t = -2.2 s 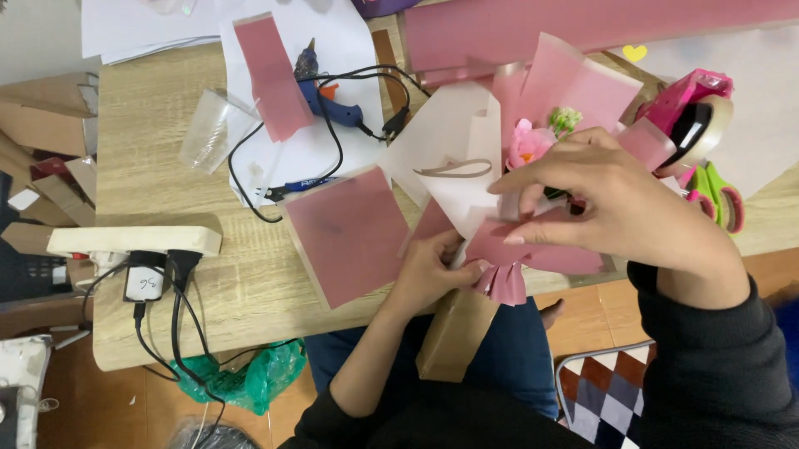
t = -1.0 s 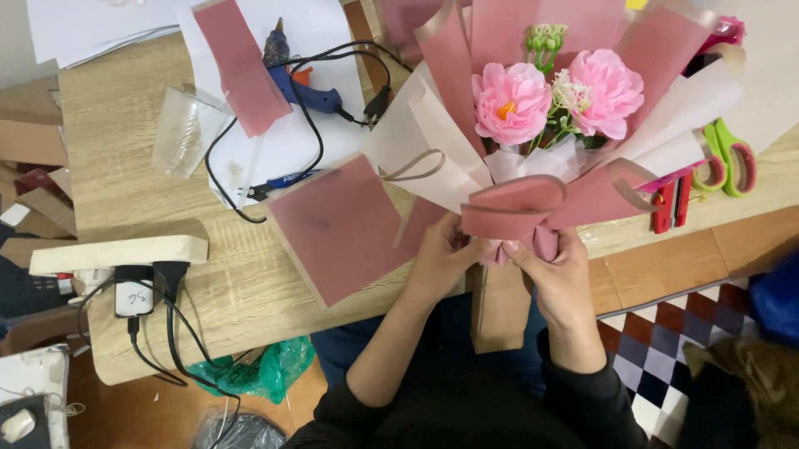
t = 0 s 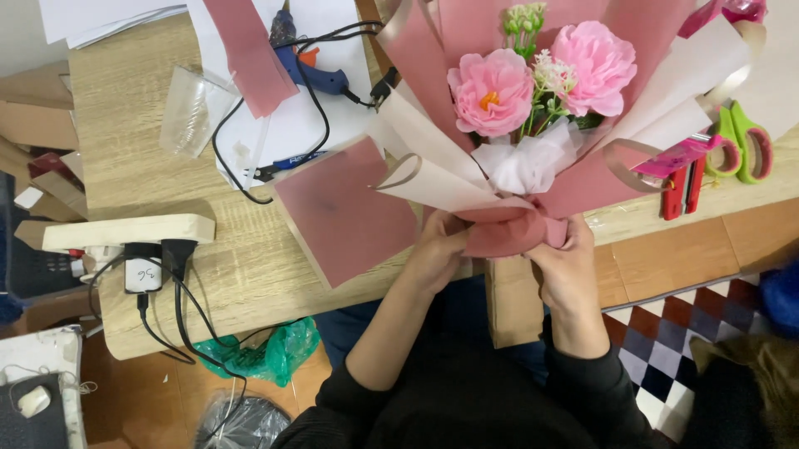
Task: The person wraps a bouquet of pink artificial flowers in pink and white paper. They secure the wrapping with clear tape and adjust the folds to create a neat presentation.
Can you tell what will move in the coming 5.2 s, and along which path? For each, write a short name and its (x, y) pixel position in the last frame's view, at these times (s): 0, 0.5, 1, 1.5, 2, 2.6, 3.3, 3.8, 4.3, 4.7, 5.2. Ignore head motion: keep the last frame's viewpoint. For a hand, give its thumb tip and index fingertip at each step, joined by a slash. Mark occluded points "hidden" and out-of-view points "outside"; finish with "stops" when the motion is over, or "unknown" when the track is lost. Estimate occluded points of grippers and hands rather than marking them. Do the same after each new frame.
pink flower bouquet wrapped in pink and white paper: (534, 150) (534, 127) (531, 133) (531, 130) (533, 130) (539, 127) (529, 135) (535, 135) (536, 131) (538, 130) (551, 130)
left hand: (489, 232)/(485, 195) (491, 192)/(485, 187) (494, 203)/(486, 200) (494, 202)/(488, 201) (500, 204)/(492, 200) (496, 194)/(452, 165) (485, 183)/(461, 184) (477, 178)/(446, 171) (506, 198)/(474, 194) (490, 191)/(467, 183) (493, 196)/(483, 190)
right hand: (507, 235)/(538, 205) (503, 196)/(537, 173) (508, 198)/(545, 173) (508, 205)/(537, 175) (523, 195)/(542, 173) (523, 194)/(550, 173) (501, 201)/(534, 175) (504, 202)/(538, 177) (506, 198)/(543, 172) (504, 197)/(546, 170) (515, 194)/(556, 171)

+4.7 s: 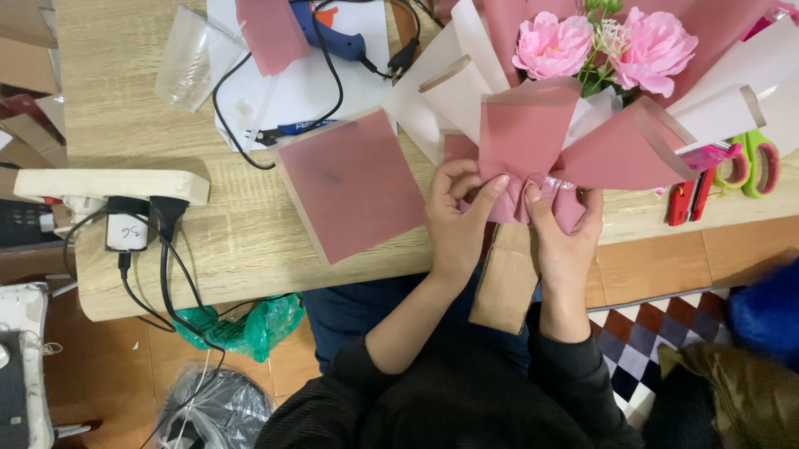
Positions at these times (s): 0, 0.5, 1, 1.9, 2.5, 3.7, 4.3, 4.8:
pink flower bouquet wrapped in pink and white paper: (564, 120) (577, 121) (574, 120) (545, 117) (532, 122) (523, 129) (502, 126) (497, 123)
left hand: (507, 178)/(484, 168) (511, 183)/(500, 177) (510, 179)/(499, 168) (502, 182)/(505, 170) (509, 193)/(496, 160) (510, 201)/(485, 157) (491, 198)/(470, 163) (490, 195)/(465, 159)
right hand: (520, 187)/(565, 163) (530, 184)/(573, 165) (534, 184)/(567, 174) (527, 187)/(553, 155) (530, 202)/(545, 200) (520, 195)/(523, 198) (507, 192)/(501, 193) (502, 188)/(494, 190)

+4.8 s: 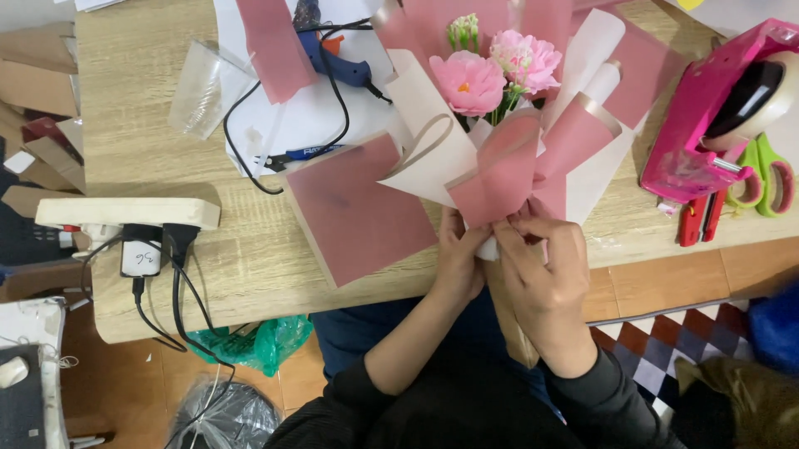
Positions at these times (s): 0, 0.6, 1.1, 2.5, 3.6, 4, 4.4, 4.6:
pink flower bouquet wrapped in pink and white paper: (502, 150) (496, 144) (514, 135) (490, 178) (493, 172) (491, 161) (491, 117) (504, 121)
left hand: (496, 219)/(471, 181) (483, 211)/(468, 183) (488, 207)/(491, 190) (474, 231)/(481, 220) (469, 233)/(477, 211) (463, 227)/(471, 223) (462, 184)/(475, 181) (470, 186)/(486, 190)
right hand: (508, 217)/(499, 219) (490, 223)/(489, 211) (490, 242)/(495, 212) (496, 230)/(520, 200) (496, 204)/(498, 167) (451, 192)/(459, 158) (551, 247)/(616, 178) (509, 256)/(553, 196)

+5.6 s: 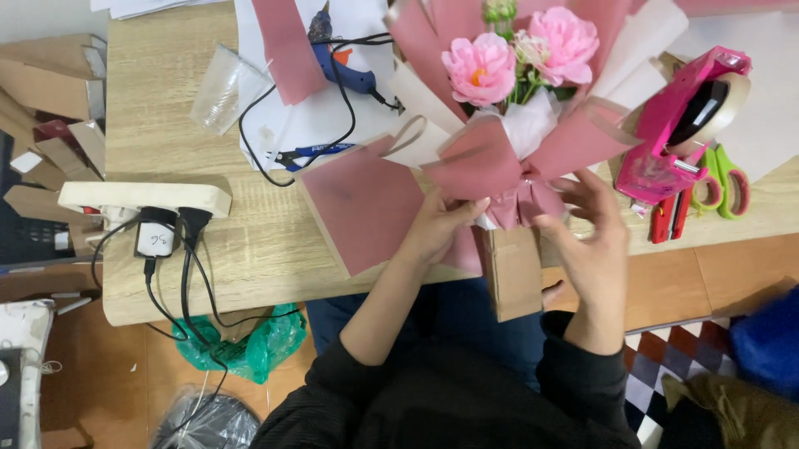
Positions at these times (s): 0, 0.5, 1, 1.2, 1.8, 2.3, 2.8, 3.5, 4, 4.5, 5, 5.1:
pink flower bouquet wrapped in pink and white paper: (518, 131) (549, 153) (590, 140) (588, 137) (566, 121) (565, 120) (561, 121) (561, 123) (561, 119) (573, 122) stops
strip of clear tape: hidden hidden hidden hidden (704, 143) (676, 178) (655, 190) (648, 191) (652, 186) (677, 185) (564, 197) (559, 199)
left hand: (491, 198)/(493, 183) (506, 206)/(515, 193) (539, 184)/(541, 187) (539, 185)/(542, 186) (530, 170)/(530, 164) (532, 165)/(533, 159) (531, 166)/(533, 161) (528, 165)/(527, 169) (523, 161)/(524, 166) (531, 164)/(532, 165) stops
right hand: (546, 212)/(583, 166) (673, 185)/(714, 170) (697, 148)/(695, 162) (696, 146)/(690, 160) (713, 149)/(704, 164) (700, 191)/(691, 202) (663, 195)/(663, 207) (658, 186)/(654, 204) (653, 188)/(652, 202) (692, 177)/(693, 179) (577, 207)/(574, 204) (578, 205)/(571, 203)

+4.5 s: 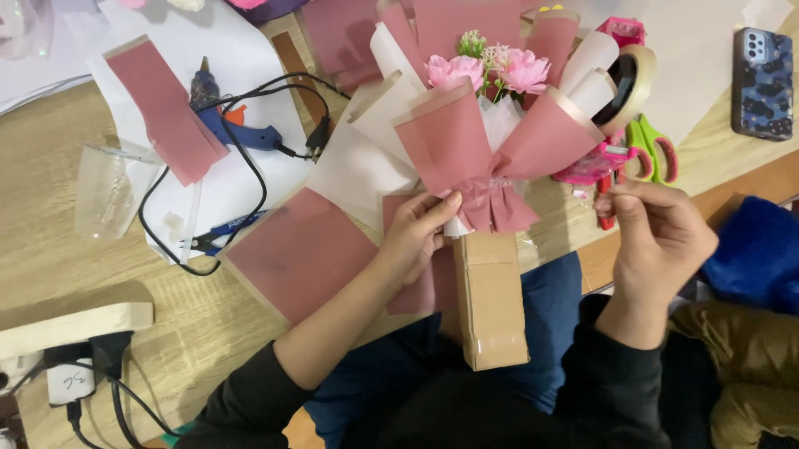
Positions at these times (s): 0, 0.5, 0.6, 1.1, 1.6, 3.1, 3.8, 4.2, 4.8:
pink flower bouquet wrapped in pink and white paper: (489, 147) (488, 150) (487, 152) (484, 147) (469, 146) (449, 129) (428, 118) (413, 116) (388, 124)
strip of clear tape: (604, 200) (493, 248) (489, 250) (471, 218) (466, 207) (458, 208) (464, 201) (411, 204) (415, 180)
left hand: (458, 199)/(461, 198) (459, 203)/(462, 202) (459, 203)/(464, 202) (455, 202)/(459, 195) (450, 201)/(451, 193) (434, 189)/(435, 167) (423, 184)/(416, 163) (421, 184)/(410, 195) (413, 181)/(414, 163)
right hand: (617, 191)/(618, 190) (508, 258)/(504, 254) (509, 253)/(502, 251) (487, 221)/(487, 215) (491, 205)/(473, 205) (471, 205)/(469, 204) (476, 204)/(480, 199) (450, 200)/(424, 200) (419, 172)/(429, 164)

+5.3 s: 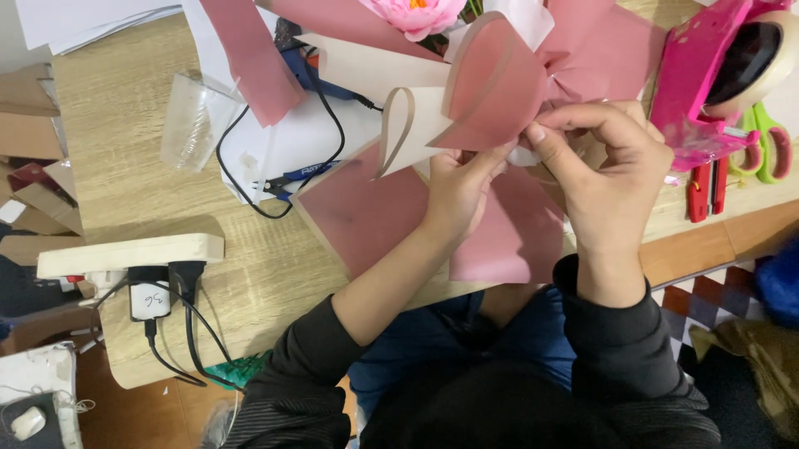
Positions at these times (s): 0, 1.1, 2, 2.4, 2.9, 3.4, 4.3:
pink flower bouquet wrapped in pink and white paper: (487, 81) (482, 72) (491, 79) (490, 78) (487, 78) (489, 75) (472, 63)
strip of clear tape: (526, 131) (509, 148) (522, 133) (524, 128) (519, 128) (521, 128) (499, 116)
left hand: (510, 140)/(509, 116) (506, 132)/(511, 124) (510, 141)/(512, 127) (512, 137)/(506, 137) (511, 135)/(504, 146) (512, 135)/(505, 153) (491, 124)/(476, 105)
right hand: (529, 121)/(545, 118) (514, 146)/(536, 142) (526, 118)/(539, 122) (528, 114)/(535, 121) (525, 113)/(530, 119) (529, 111)/(534, 117) (508, 121)/(508, 108)

